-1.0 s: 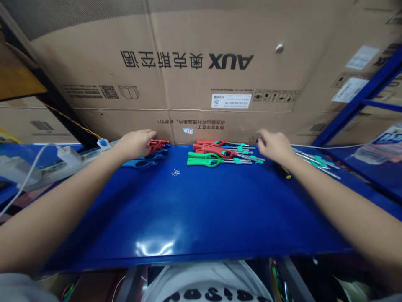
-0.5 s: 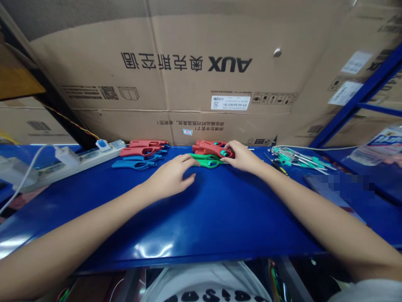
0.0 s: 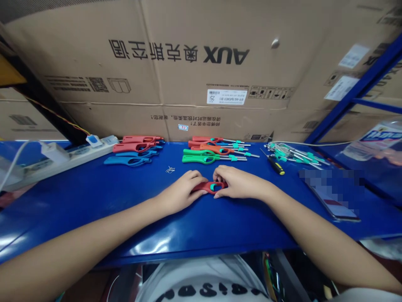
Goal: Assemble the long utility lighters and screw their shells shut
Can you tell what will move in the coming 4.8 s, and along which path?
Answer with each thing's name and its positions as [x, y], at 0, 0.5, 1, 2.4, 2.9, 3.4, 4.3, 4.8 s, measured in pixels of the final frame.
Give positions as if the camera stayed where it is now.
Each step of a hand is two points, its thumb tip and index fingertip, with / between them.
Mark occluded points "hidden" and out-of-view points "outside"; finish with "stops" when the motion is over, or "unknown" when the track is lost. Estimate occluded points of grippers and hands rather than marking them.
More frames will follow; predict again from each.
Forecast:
red utility lighter shell: [207, 187] [209, 189] [209, 188] [202, 182] [202, 184] [197, 177] [207, 159] [209, 176]
lighter mechanism with metal tube: hidden hidden hidden [217, 180] [215, 177] [213, 173] [227, 169] [228, 174]
left hand: [208, 191]/[211, 185] [209, 192]/[213, 186] [210, 195]/[213, 185] [206, 187]/[200, 185] [202, 187]/[202, 187] [202, 183]/[195, 184] [214, 168]/[212, 166] [208, 192]/[200, 184]
right hand: [215, 198]/[215, 184] [217, 198]/[220, 187] [217, 199]/[220, 186] [217, 184]/[219, 183] [215, 179]/[212, 182] [217, 169]/[217, 173] [224, 166]/[227, 170] [223, 185]/[222, 176]

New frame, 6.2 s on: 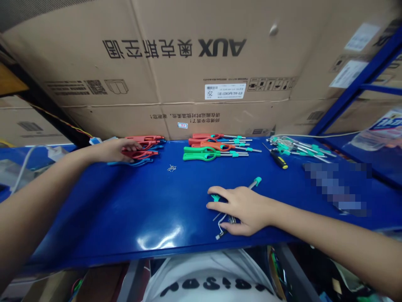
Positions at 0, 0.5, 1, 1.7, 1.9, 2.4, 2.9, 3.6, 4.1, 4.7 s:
red utility lighter shell: [143, 156] [129, 155] stops
green utility lighter shell: [200, 156] [200, 156] [203, 155] [206, 168] [203, 177] [206, 178] [208, 178] [206, 178] [208, 176] [193, 157]
lighter mechanism with metal tube: [242, 200] [232, 193] [230, 181] [220, 198] [234, 179] [294, 141] hidden hidden hidden hidden
clear gas tank: [231, 220] hidden hidden [193, 218] hidden hidden hidden hidden hidden hidden
right hand: [222, 226]/[209, 207] [213, 209]/[223, 205] [215, 181]/[227, 188] [194, 214]/[201, 203] [214, 182]/[223, 181] [285, 137]/[294, 141] [273, 130]/[275, 130] [212, 188]/[215, 175] [215, 186]/[218, 174] [217, 170]/[221, 171]

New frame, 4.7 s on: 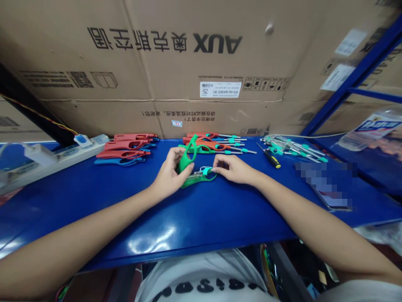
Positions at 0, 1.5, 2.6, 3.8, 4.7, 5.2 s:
green utility lighter shell: [187, 157] [191, 146] [203, 180] [137, 132] [131, 137] [131, 137]
orange utility lighter shell: [204, 144] [204, 144] [204, 144] [192, 174] [200, 179] [202, 179]
lighter mechanism with metal tube: [206, 171] [206, 166] [274, 139] hidden hidden hidden
left hand: [195, 166]/[190, 155] [208, 153]/[210, 152] [189, 186]/[200, 180] [138, 136]/[137, 129] [204, 185]/[206, 174] [206, 185]/[206, 175]
right hand: [212, 170]/[216, 171] [209, 166]/[211, 170] [273, 139]/[271, 136] [210, 174]/[210, 172] [208, 189]/[212, 175] [209, 188]/[214, 175]

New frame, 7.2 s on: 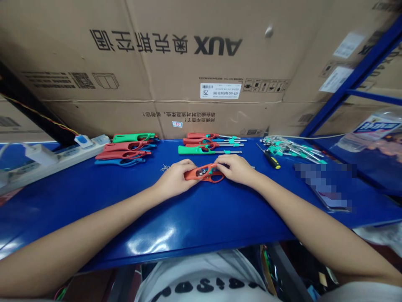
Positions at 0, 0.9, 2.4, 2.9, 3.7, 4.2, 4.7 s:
orange utility lighter shell: [200, 173] [202, 147] [196, 191] [153, 142] [139, 131] [133, 130] [133, 130]
green utility lighter shell: [195, 150] [195, 150] [195, 150] [190, 154] [203, 168] [208, 171] [209, 177]
left hand: [203, 178]/[199, 176] [219, 162]/[215, 157] [182, 197]/[195, 194] [159, 151]/[151, 151] [139, 135]/[137, 131] [200, 180]/[206, 167] [212, 185]/[213, 175]
right hand: [216, 165]/[214, 170] [208, 161]/[210, 170] [247, 140]/[246, 139] [205, 160]/[202, 154] [207, 179]/[213, 169] [210, 180]/[212, 172] [215, 185]/[218, 177]

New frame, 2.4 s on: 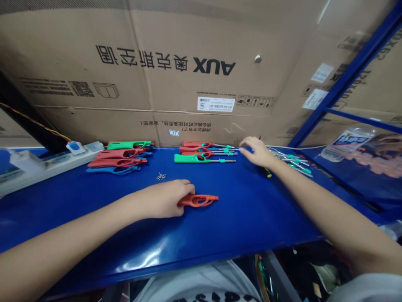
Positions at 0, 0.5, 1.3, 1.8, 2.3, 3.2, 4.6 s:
orange utility lighter shell: [193, 200] [152, 152] [137, 139] [132, 140] stops
green utility lighter shell: [191, 159] [187, 163] [202, 178] [207, 180] [206, 186] [208, 178] [202, 168]
left hand: [179, 207]/[191, 203] [156, 160]/[149, 159] [136, 144]/[134, 139] [196, 189]/[202, 176] [208, 194]/[209, 184] [209, 185]/[205, 180] [206, 173]/[199, 175]
right hand: [241, 150]/[240, 149] [201, 169]/[199, 163] [203, 188]/[209, 178] [206, 189]/[208, 181] [211, 194]/[213, 186] [215, 175]/[212, 178] [221, 162]/[221, 168]

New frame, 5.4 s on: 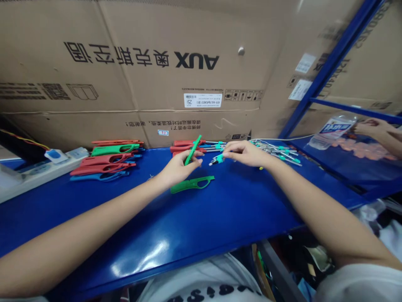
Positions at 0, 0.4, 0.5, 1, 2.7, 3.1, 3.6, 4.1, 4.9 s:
green utility lighter shell: [192, 152] [196, 182] [196, 182] [195, 185] [115, 140] [109, 146] stops
red utility lighter shell: [182, 154] [182, 154] [182, 154] [182, 154] [197, 172] [200, 178] [199, 179] [198, 180] [189, 165]
lighter mechanism with metal tube: [220, 158] [261, 147] [261, 147] [262, 148] hidden hidden hidden hidden hidden
left hand: [204, 162]/[203, 158] [192, 189]/[199, 182] [191, 189]/[198, 183] [182, 193]/[195, 185] [124, 139]/[124, 133] [199, 186]/[205, 175] [198, 185]/[203, 179] [200, 187]/[204, 177] [191, 174]/[189, 163]
right hand: [225, 155]/[225, 160] [260, 145]/[259, 149] [261, 147]/[260, 149] [267, 153]/[265, 144] [222, 182]/[218, 174] [204, 190]/[205, 177] [205, 192]/[207, 179] [204, 192]/[205, 180] [203, 175]/[206, 177]

